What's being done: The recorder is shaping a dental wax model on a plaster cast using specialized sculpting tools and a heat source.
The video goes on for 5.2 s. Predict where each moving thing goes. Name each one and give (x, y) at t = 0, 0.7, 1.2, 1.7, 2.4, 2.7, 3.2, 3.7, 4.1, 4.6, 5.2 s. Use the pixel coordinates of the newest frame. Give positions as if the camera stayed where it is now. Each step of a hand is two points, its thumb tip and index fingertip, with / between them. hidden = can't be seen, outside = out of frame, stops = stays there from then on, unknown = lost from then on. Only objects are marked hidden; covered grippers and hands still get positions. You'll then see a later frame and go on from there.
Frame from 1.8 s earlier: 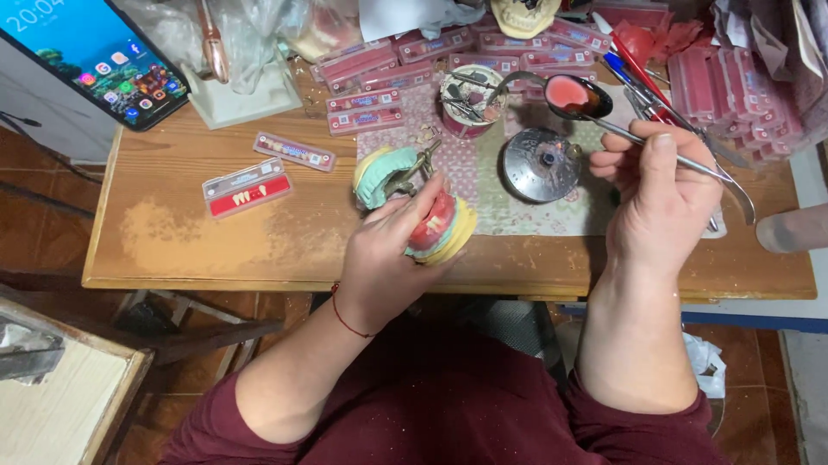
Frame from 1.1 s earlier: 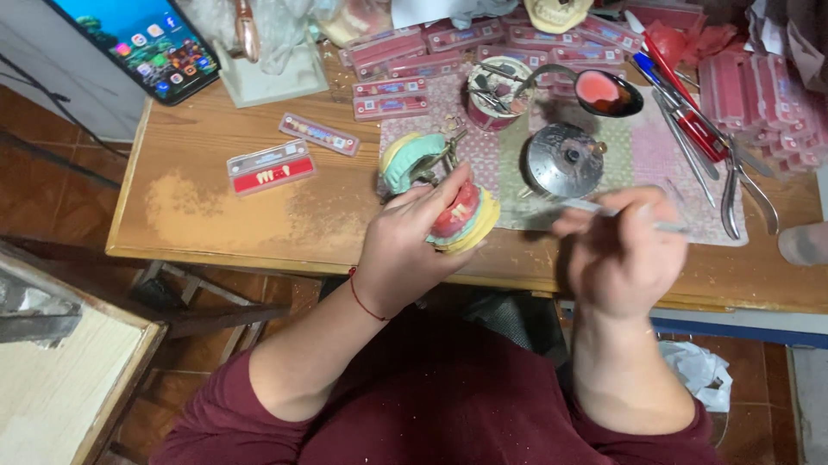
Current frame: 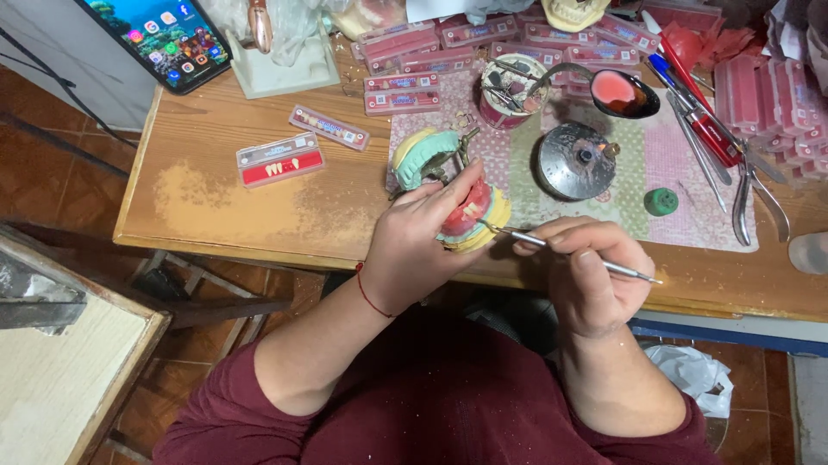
dental plaster casts with pink wax on articulator: (450, 189) (452, 188) (451, 187) (453, 187) (466, 182) (467, 181) (470, 183) (472, 215) (472, 220) (470, 223) (476, 222)
metal wax sculpting tool: (572, 252) (572, 242) (576, 250) (579, 253) (714, 162) (667, 211) (545, 188) (558, 203) (555, 212) (552, 217) (552, 219)
left hand: (495, 239)/(481, 162) (491, 248)/(481, 162) (489, 246)/(480, 164) (494, 240)/(484, 161) (449, 246)/(498, 184) (457, 265)/(493, 174) (464, 143)/(484, 105) (486, 254)/(499, 170) (490, 244)/(499, 174) (488, 245)/(496, 177) (490, 253)/(507, 177)
right hand: (584, 255)/(562, 245) (590, 245)/(564, 239) (591, 252)/(565, 246) (587, 254)/(566, 250) (722, 154)/(704, 154) (692, 204)/(650, 203) (466, 244)/(529, 203) (472, 254)/(538, 228) (470, 253)/(538, 235) stops

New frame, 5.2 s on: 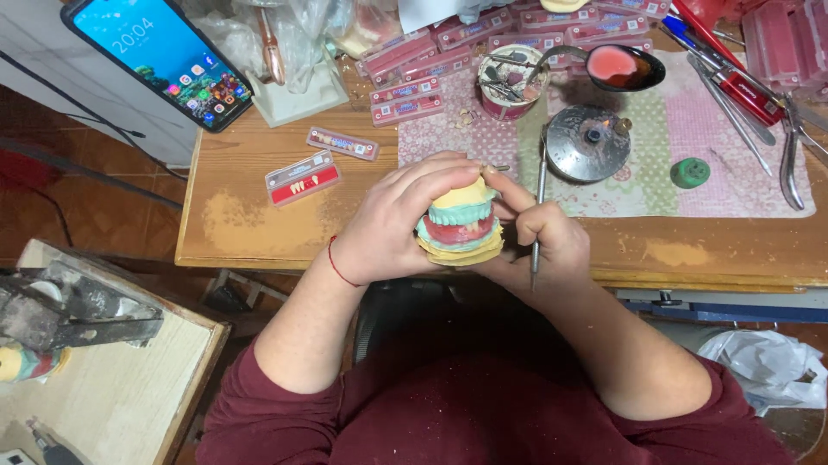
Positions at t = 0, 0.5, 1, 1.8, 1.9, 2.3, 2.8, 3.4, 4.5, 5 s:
dental plaster casts with pink wax on articulator: (459, 220) (457, 186) (462, 180) (462, 180) (462, 180) (465, 180) (465, 179) (466, 177) (436, 189) (418, 198)
metal wax sculpting tool: (538, 207) (527, 198) (524, 199) (521, 198) (521, 198) (520, 198) (521, 197) (551, 199) (675, 166) (667, 168)
left hand: (477, 248)/(474, 173) (452, 216)/(447, 105) (454, 208)/(460, 196) (459, 207)/(450, 206) (460, 207)/(450, 205) (461, 208)/(451, 208) (465, 212)/(450, 207) (463, 249)/(471, 187) (466, 245)/(457, 184) (453, 249)/(442, 182)
right hand: (460, 249)/(527, 228) (459, 238)/(517, 219) (462, 241)/(514, 219) (457, 242)/(513, 218) (457, 241)/(513, 217) (459, 240)/(513, 218) (457, 239)/(513, 217) (489, 250)/(528, 207) (682, 152)/(650, 145) (675, 163)/(650, 154)

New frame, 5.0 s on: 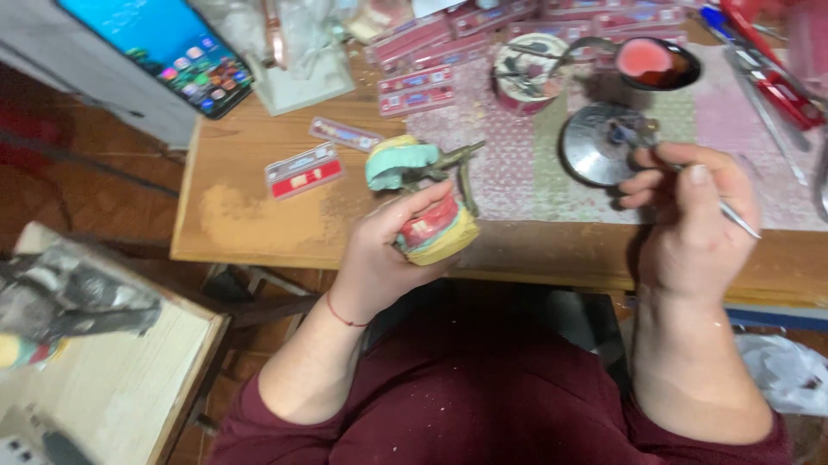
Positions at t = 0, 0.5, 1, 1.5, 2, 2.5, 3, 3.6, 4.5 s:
metal wax sculpting tool: (686, 178) (692, 184) (691, 184) (693, 184) (693, 184) (693, 184) (582, 211) (484, 279) (484, 282)
right hand: (696, 173)/(669, 162) (700, 173)/(674, 159) (697, 176)/(674, 162) (698, 176)/(675, 160) (699, 177)/(676, 160) (700, 177)/(676, 160) (605, 231)/(588, 201) (478, 282)/(465, 251) (481, 282)/(462, 256)

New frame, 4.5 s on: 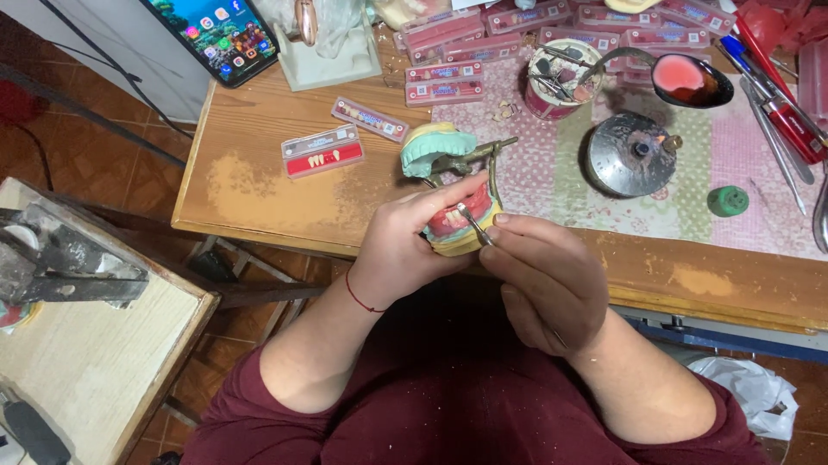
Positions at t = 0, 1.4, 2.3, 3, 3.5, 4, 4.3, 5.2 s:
dental plaster casts with pink wax on articulator: (450, 189) (448, 190) (451, 190) (449, 191) (450, 190) (450, 190) (456, 187) (469, 172)
metal wax sculpting tool: (512, 278) (515, 277) (515, 277) (511, 279) (516, 280) (521, 280) (741, 202) (706, 204)
left hand: (479, 249)/(483, 175) (480, 247)/(482, 179) (481, 248)/(484, 179) (481, 247)/(481, 179) (482, 246)/(482, 180) (486, 245)/(483, 178) (488, 245)/(488, 176) (496, 248)/(505, 164)
right hand: (508, 278)/(492, 250) (520, 283)/(501, 256) (511, 279)/(495, 257) (512, 285)/(492, 262) (513, 278)/(496, 259) (522, 276)/(501, 259) (722, 198)/(714, 181) (702, 216)/(700, 209)

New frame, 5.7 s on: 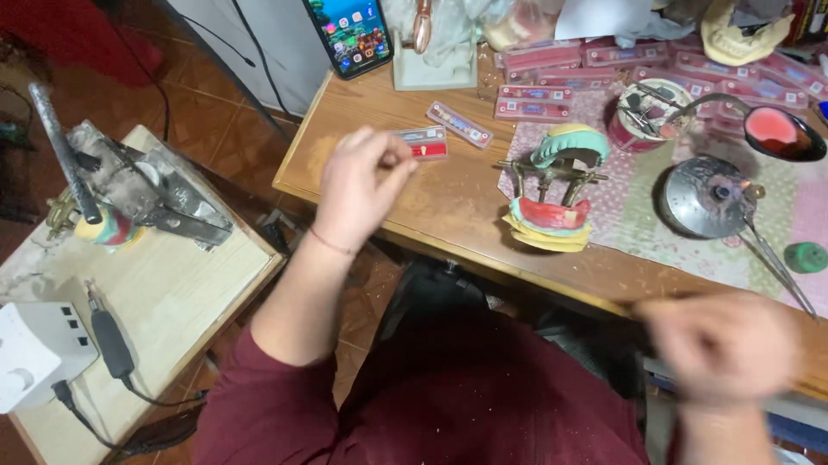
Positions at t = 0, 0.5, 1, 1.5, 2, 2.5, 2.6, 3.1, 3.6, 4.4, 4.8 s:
small artificial tooth: (423, 150) (413, 148) (417, 148) (412, 146) (379, 335) hidden hidden hidden hidden hidden (224, 366)
dark corded rotary handpiece: (110, 338) (110, 338) (110, 338) (110, 338) (110, 338) (110, 338) (110, 338) (173, 335) (291, 247) (283, 300) (266, 341)
left hand: (413, 166)/(401, 161) (416, 157)/(406, 140) (421, 158)/(413, 141) (410, 153)/(399, 143) (363, 366)/(360, 355) (224, 356)/(222, 356) (172, 346)/(168, 349) (188, 354)/(187, 348) (206, 320)/(208, 317) (156, 324)/(156, 315) (219, 372)/(204, 370)
right hand: (650, 301)/(680, 318) (391, 233)/(423, 182) (388, 235)/(423, 183) (394, 230)/(419, 189) (387, 327)/(381, 336) (354, 350)/(353, 359) (369, 350)/(367, 348) (247, 354)/(259, 346) (264, 249)/(296, 271) (261, 273)/(277, 305) (252, 356)/(255, 351)

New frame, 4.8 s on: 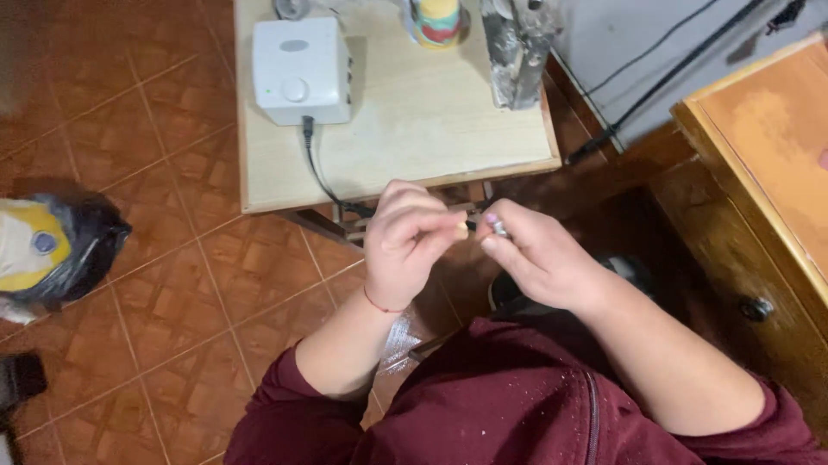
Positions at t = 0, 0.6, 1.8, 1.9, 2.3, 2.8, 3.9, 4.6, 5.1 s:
small artificial tooth: (462, 227) (481, 247) (479, 246) (479, 247) (477, 249) (482, 254) (481, 264) (479, 259) (477, 257)
dark corded rotary handpiece: (507, 235) (512, 253) stops
left hand: (462, 231)/(459, 219) (487, 257)/(478, 242) (478, 254)/(470, 244) (477, 253)/(470, 245) (475, 257)/(469, 247) (482, 259)/(477, 248) (477, 269)/(474, 257) (479, 260)/(472, 255) (478, 257)/(470, 252)
right hand: (487, 238)/(488, 235) (471, 267)/(481, 256) (466, 267)/(495, 251) (466, 268)/(496, 252) (465, 269)/(501, 251) (469, 268)/(491, 263) (471, 282)/(498, 260) stops

